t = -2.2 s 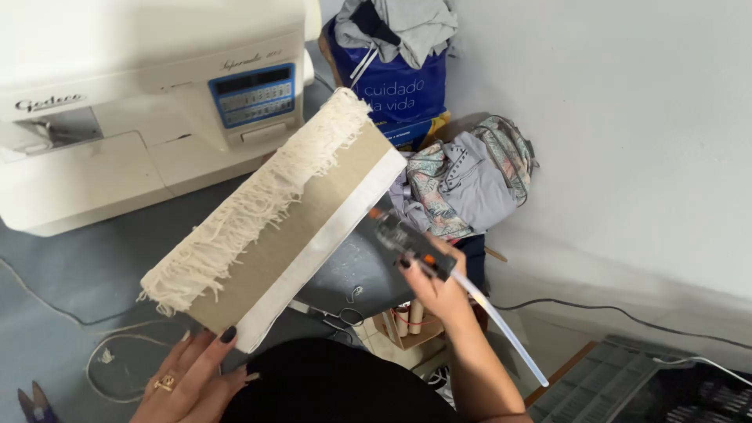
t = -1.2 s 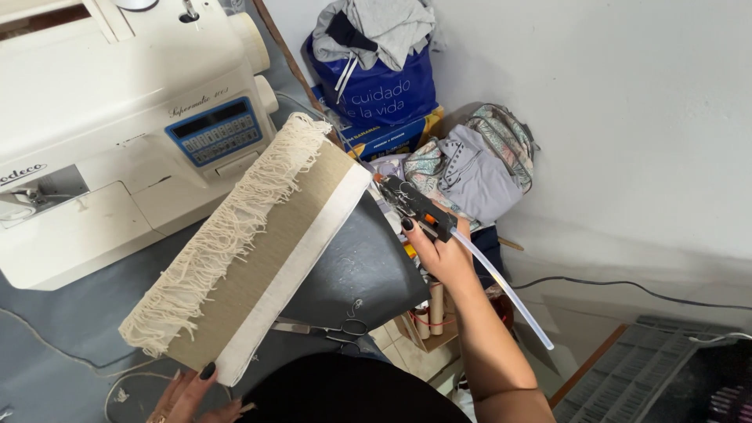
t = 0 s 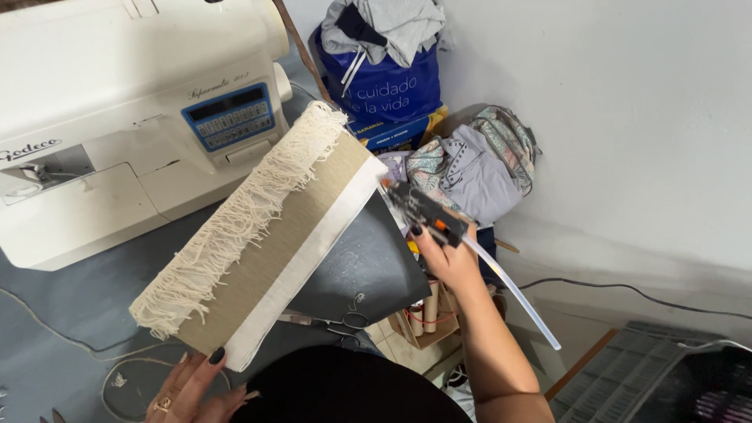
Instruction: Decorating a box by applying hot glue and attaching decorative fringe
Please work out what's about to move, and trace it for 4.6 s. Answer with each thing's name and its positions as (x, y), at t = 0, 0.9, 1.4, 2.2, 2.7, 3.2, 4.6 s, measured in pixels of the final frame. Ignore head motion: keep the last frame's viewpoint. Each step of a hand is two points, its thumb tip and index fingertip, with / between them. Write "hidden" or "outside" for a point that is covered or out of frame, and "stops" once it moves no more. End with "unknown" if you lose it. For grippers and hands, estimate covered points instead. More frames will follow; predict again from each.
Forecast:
striped fabric-covered box with fringe: (263, 237) (267, 239) (263, 244) (242, 255) (238, 257) (238, 258) (142, 307)
black hot glue gun: (425, 213) (394, 259) (377, 301) (362, 334) (348, 360) (349, 361) (338, 293)
strand of beige twine: (129, 370) (129, 370) (129, 370) (129, 370) (129, 370) (129, 370) (108, 422)
left hand: (247, 399)/(244, 379) (238, 413)/(247, 393) (240, 409)/(247, 393) (237, 410)/(239, 404) (228, 409)/(239, 399) (227, 410)/(236, 402) outside
right hand: (415, 226)/(408, 231) (385, 279)/(389, 269) (361, 325)/(374, 316) (342, 361)/(352, 345) (330, 379)/(339, 363) (338, 371)/(341, 368) (333, 272)/(304, 260)

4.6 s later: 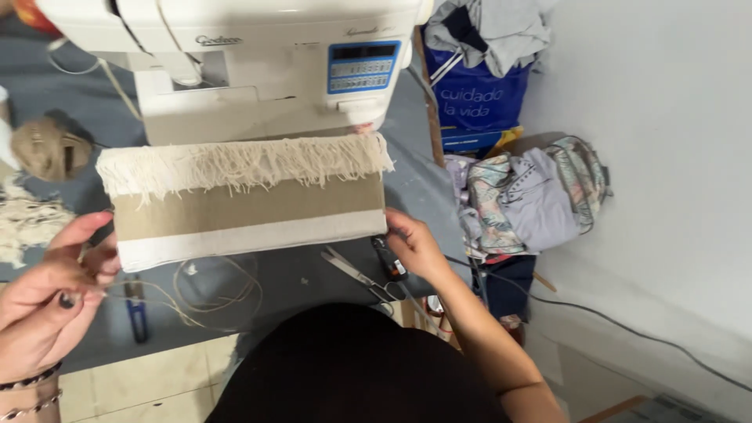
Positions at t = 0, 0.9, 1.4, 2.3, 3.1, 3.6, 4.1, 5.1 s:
strand of beige twine: (176, 300) (346, 295) (351, 309) (368, 227) stops
left hand: (78, 296)/(99, 292) (298, 317)/(310, 319) (337, 325)/(335, 336) (339, 243)/(368, 231) (337, 240)/(357, 225) (339, 236)/(356, 224) (336, 239)/(350, 233) (327, 244)/(330, 245)
right hand: (392, 236)/(371, 217) (358, 315)/(346, 303) (354, 328)/(355, 315) (392, 233)/(393, 225) (390, 229)/(386, 218) (389, 226)/(389, 222) (388, 221)/(388, 219) (389, 218)/(390, 220)

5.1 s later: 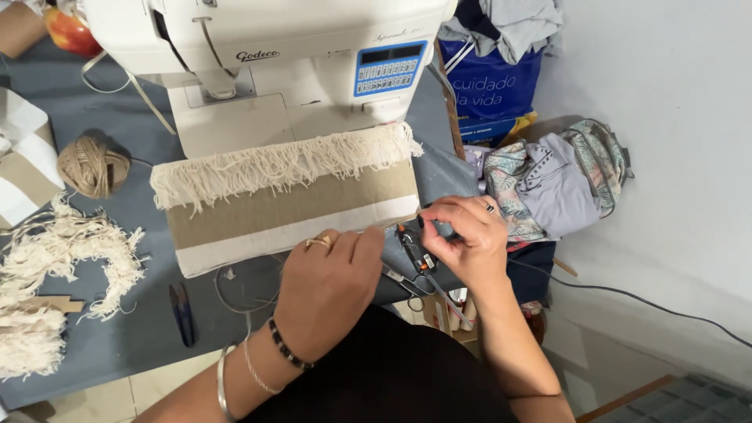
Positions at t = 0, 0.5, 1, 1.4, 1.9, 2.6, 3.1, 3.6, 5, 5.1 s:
striped fabric-covered box with fringe: (289, 196) (289, 196) (289, 196) (289, 196) (289, 196) (289, 196) (289, 196) (289, 196) (275, 194) (272, 195)
strand of beige twine: (394, 222) (383, 225) (378, 229) (376, 227) (377, 228) (377, 225) (356, 235) (322, 245) (257, 259) (255, 261)
left hand: (369, 241)/(372, 242) (347, 250)/(358, 232) (348, 243)/(320, 268) (345, 234)/(322, 260) (341, 238)/(325, 258) (335, 237)/(328, 250) (340, 240)/(328, 251) (297, 261)/(273, 290) (217, 268)/(197, 290) (209, 270)/(190, 293)
right hand: (425, 213)/(426, 215) (424, 212)/(425, 215) (427, 213)/(425, 215) (420, 217)/(422, 221) (419, 217)/(421, 220) (428, 210)/(431, 205) (370, 236)/(378, 219) (366, 230)/(369, 222) (305, 243)/(296, 245) (304, 247)/(296, 247)

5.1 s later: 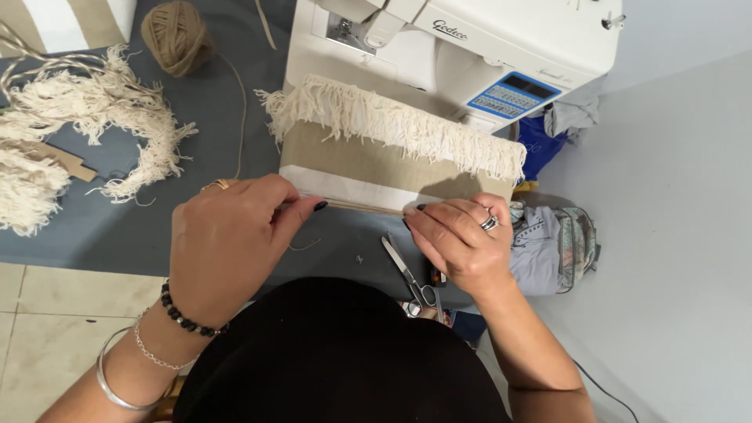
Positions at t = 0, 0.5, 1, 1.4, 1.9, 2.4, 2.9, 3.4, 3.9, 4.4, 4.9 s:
striped fabric-covered box with fringe: (398, 154) (392, 156) (388, 155) (381, 158) (377, 157) (377, 155) (376, 152) stops
strand of beige twine: (362, 208) (356, 206) (345, 202) (328, 201) (317, 202) (310, 199) (302, 197) stops
left hand: (313, 198)/(280, 211) (314, 190)/(269, 212) (307, 189)/(272, 211) (302, 189)/(273, 211) (303, 195)/(273, 216) (299, 187)/(269, 205) (281, 190)/(283, 192) (286, 190)/(293, 195) (288, 190)/(293, 192) (283, 187)/(290, 194) (284, 191)/(297, 191)
right hand: (410, 215)/(409, 212) (401, 221)/(406, 213) (390, 210)/(384, 209) (350, 203)/(344, 197) (338, 202)/(320, 200) (338, 202)/(316, 201) (338, 205)/(315, 202) (311, 194)/(308, 181) (306, 196)/(308, 183) (317, 203)/(311, 177) (296, 197)/(307, 184)

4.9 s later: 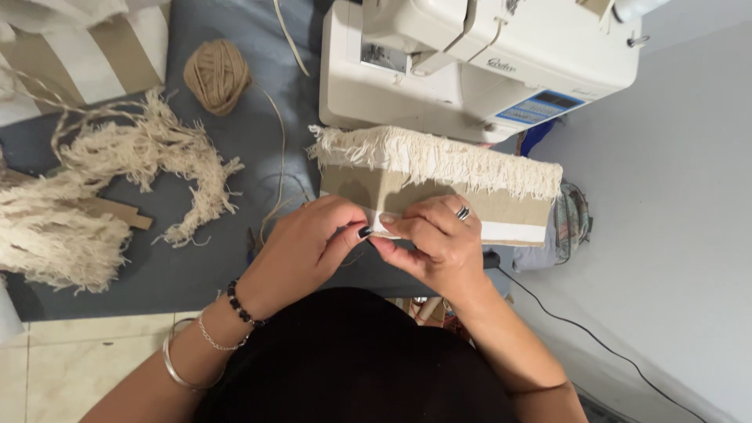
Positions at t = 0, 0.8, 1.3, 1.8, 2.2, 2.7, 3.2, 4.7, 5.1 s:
striped fabric-covered box with fringe: (438, 186) (434, 184) (438, 186) (445, 191) (451, 193) (463, 197) (471, 196) (447, 196) (473, 198)
strand of beige twine: (378, 236) (381, 237) (382, 238) (405, 239) (402, 238) (423, 242) (431, 244) (387, 241) (466, 254)
left hand: (363, 230)/(368, 226) (366, 230)/(369, 225) (361, 236)/(372, 228) (370, 248)/(373, 235) (370, 239)/(371, 228) (374, 238)/(370, 232) (377, 237)/(370, 232) (346, 234)/(349, 216) (383, 263)/(387, 217)
right hand: (375, 236)/(386, 223) (394, 248)/(393, 235) (381, 295)/(395, 242) (515, 271)/(519, 250) (412, 247)/(434, 221) (496, 269)/(512, 272) (449, 257)/(466, 241) (474, 240)/(483, 241) (576, 299)/(577, 293)

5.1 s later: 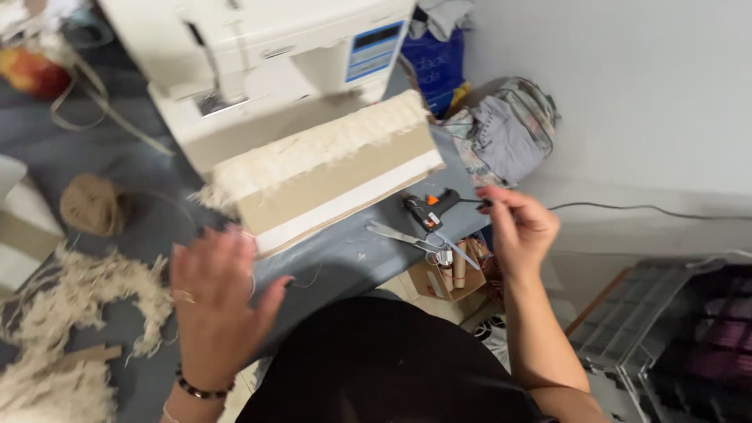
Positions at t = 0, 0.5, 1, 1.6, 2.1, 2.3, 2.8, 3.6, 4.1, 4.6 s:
striped fabric-covered box with fringe: (327, 174) (342, 167) (351, 164) (345, 168) (343, 169) (344, 169) (346, 163) (344, 167) (330, 168) (311, 167)
left hand: (286, 275)/(250, 240) (368, 244)/(350, 195) (405, 183)/(405, 171) (405, 207)/(400, 172) (420, 187)/(418, 156) (431, 175)/(428, 153) (428, 164)/(431, 147) (432, 167)/(430, 151) (364, 197)/(363, 191) (341, 194)/(345, 193)
right hand: (493, 197)/(488, 192) (398, 219)/(410, 168) (414, 181)/(416, 159) (457, 173)/(463, 148) (449, 191)/(454, 158) (431, 180)/(434, 151) (434, 165)/(438, 143) (437, 163)/(436, 158) (385, 193)/(385, 181) (363, 197)/(364, 190)

